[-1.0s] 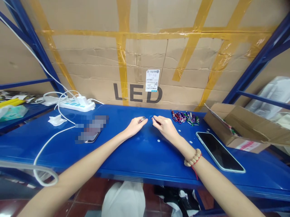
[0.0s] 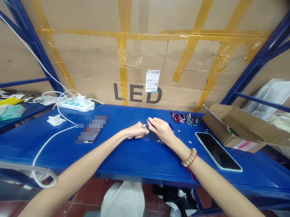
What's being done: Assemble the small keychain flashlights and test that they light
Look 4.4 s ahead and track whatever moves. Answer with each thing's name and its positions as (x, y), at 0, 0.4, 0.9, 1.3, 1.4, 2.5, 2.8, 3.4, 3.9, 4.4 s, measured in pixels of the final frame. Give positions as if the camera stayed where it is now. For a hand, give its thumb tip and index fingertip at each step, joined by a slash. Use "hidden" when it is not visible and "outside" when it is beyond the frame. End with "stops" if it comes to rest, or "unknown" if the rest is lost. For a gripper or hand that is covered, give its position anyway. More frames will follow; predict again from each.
silver keychain flashlight with blue carabiner: (145, 124) (144, 123) (145, 125) (144, 127) (145, 128) (147, 131) stops
blue mini flashlight body: (172, 128) (172, 128) (172, 128) hidden hidden (140, 118) (143, 119) (138, 116) (139, 116) (145, 122)
left hand: (146, 134)/(141, 131) (145, 131)/(139, 130) (147, 129)/(147, 130) (145, 129)/(146, 128) (144, 129)/(148, 130) (145, 119)/(149, 115) (146, 121)/(152, 119) (141, 111)/(143, 117) (143, 117)/(146, 120) (147, 124)/(149, 129)
right hand: (149, 122)/(146, 120) (150, 123)/(145, 119) (146, 126)/(143, 123) (169, 114)/(168, 115) (169, 119)/(171, 118) (163, 132)/(164, 131) (158, 124)/(157, 122) (155, 122)/(155, 122) (153, 121)/(152, 121) (151, 119)/(149, 120)

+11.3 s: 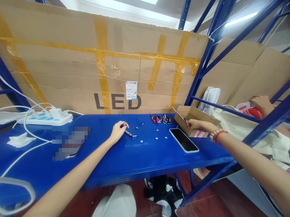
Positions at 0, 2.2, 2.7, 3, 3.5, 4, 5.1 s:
blue mini flashlight body: (122, 125) (127, 128) (127, 127) (126, 127) (129, 128) (127, 124) (125, 124)
left hand: (125, 126)/(128, 128) (134, 128)/(135, 131) (133, 127)/(134, 130) (133, 127)/(134, 130) (134, 130)/(137, 132) (131, 126)/(134, 128) (131, 125)/(134, 126)

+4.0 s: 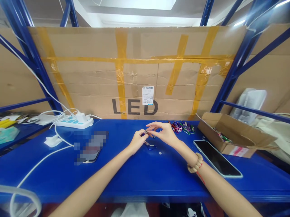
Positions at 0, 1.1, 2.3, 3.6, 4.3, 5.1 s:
blue mini flashlight body: (145, 132) (142, 132) (147, 136) (144, 131) (147, 133) (150, 136)
left hand: (149, 135)/(152, 137) (149, 134)/(152, 135) (150, 134)/(151, 141) (148, 127)/(149, 131) (151, 132)/(152, 133) (152, 137)/(155, 137)
right hand: (149, 131)/(146, 127) (152, 134)/(153, 134) (149, 137)/(151, 137) (158, 141)/(157, 139) (154, 132)/(151, 132) (154, 135)/(157, 142)

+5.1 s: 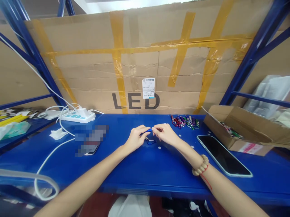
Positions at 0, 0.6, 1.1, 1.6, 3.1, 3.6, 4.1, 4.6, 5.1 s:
blue mini flashlight body: (148, 130) (146, 128) (147, 132) (147, 132) (146, 128) (143, 127) stops
left hand: (150, 132)/(154, 132) (150, 128)/(152, 127) (154, 133)/(151, 133) (151, 133)/(149, 134) (154, 125)/(154, 126) (149, 123)/(150, 124) (150, 124)/(151, 125) (149, 123)/(150, 125) (147, 122)/(151, 125)

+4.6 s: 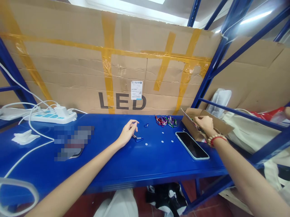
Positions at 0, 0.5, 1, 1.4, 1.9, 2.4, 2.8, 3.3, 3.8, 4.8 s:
blue mini flashlight body: (133, 125) (132, 124) (132, 125) (134, 128) (135, 130) (135, 128) (136, 128) (136, 130) (138, 128) (135, 126)
left hand: (138, 122)/(139, 124) (137, 121)/(139, 124) (136, 122)/(137, 127) (139, 127)/(138, 130) (139, 129)/(138, 130) (140, 128)/(141, 126) (140, 128)/(140, 128) (141, 130)/(136, 131) (142, 128)/(138, 127) (140, 125)/(141, 124)
right hand: (196, 118)/(196, 120) (150, 107)/(150, 104) (138, 122)/(136, 121) (139, 128)/(139, 128) (138, 131)/(140, 130) (138, 127)/(140, 129) (140, 127)/(139, 128) (139, 129)/(140, 131) (141, 125)/(141, 132) unknown

